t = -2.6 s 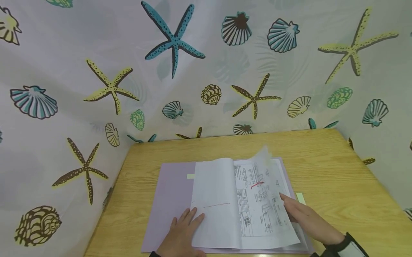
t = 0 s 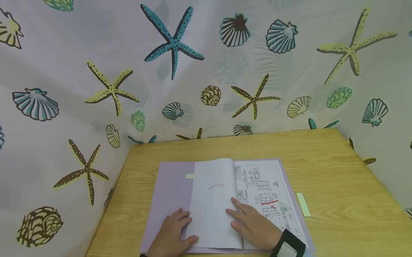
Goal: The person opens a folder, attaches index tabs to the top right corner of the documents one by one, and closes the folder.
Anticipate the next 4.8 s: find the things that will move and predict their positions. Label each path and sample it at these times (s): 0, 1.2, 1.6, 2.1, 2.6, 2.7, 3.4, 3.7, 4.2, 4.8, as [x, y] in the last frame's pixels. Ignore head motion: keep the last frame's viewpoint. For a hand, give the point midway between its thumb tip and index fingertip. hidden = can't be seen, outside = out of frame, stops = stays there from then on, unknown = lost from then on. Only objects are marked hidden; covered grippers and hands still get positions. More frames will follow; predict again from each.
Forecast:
pale green index tab pad: [303, 204] [303, 204] [303, 204] [303, 204] [303, 201] [303, 201] [300, 196] [290, 195] [250, 206] [241, 208]
left hand: [197, 222] [202, 225] [202, 218] [204, 208] [208, 209] [208, 209] [207, 211] [209, 210] [238, 203] [240, 201]
right hand: [229, 212] [238, 205] [276, 193] [303, 201] [303, 203] [303, 204] [298, 191] [285, 189] [250, 198] [247, 197]

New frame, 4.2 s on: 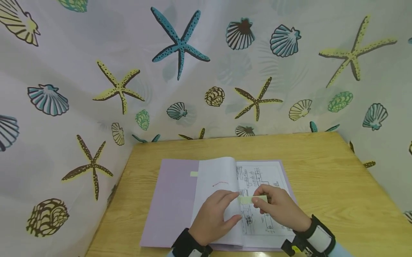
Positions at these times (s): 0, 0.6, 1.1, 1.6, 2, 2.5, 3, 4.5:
pale green index tab pad: [252, 200] [244, 202] [244, 205] [246, 205] [245, 204] [247, 205] [246, 200] [256, 195]
left hand: [239, 201] [242, 199] [244, 202] [246, 203] [243, 201] [245, 200] [247, 206] [242, 206]

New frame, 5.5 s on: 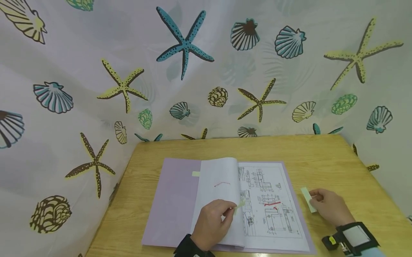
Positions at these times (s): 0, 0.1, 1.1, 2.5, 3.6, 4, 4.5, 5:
single pale green index tab: [241, 204] [240, 204] [241, 212] [255, 211] [285, 183] [288, 178] [284, 176] [280, 177]
left hand: [234, 204] [234, 205] [243, 207] [254, 207] [259, 230] [258, 236] stops
right hand: [306, 193] [307, 195] [273, 196] [253, 202] [281, 179] [282, 174] [278, 172] [275, 174]

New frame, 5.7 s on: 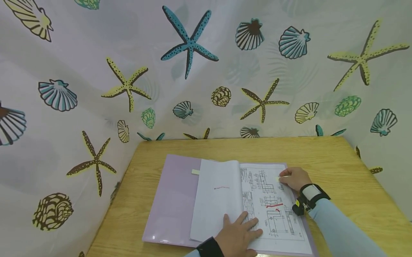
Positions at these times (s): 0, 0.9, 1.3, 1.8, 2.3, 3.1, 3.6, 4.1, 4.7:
single pale green index tab: [283, 178] [283, 178] [281, 178] [295, 178] [295, 179] [294, 180] [280, 180] hidden hidden
right hand: [277, 176] [277, 176] [281, 171] [272, 178] [271, 182] stops

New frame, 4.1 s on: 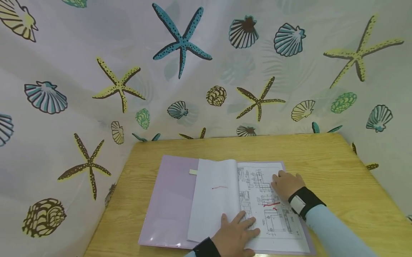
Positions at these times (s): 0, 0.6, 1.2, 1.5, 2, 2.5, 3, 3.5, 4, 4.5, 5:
right hand: [271, 180] [270, 181] [277, 178] [275, 177] [273, 178] [274, 182] [276, 181] [277, 179] [275, 178] [276, 194] [277, 212]

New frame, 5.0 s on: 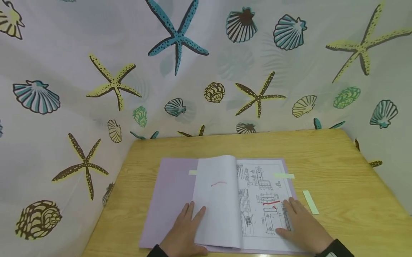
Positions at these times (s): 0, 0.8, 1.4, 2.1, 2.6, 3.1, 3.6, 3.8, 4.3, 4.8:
drawing sheet with thick red marks: [268, 201] [268, 201] [266, 201] [264, 201] [266, 202] [257, 200] [241, 194] [223, 194] [216, 202] [214, 203]
left hand: [209, 224] [207, 227] [208, 227] [209, 226] [209, 226] [208, 226] [206, 225] [203, 221] [199, 213] [200, 213]
right hand: [277, 211] [275, 211] [273, 213] [271, 212] [275, 201] [274, 191] [244, 204] [238, 208] [231, 212] [228, 214]

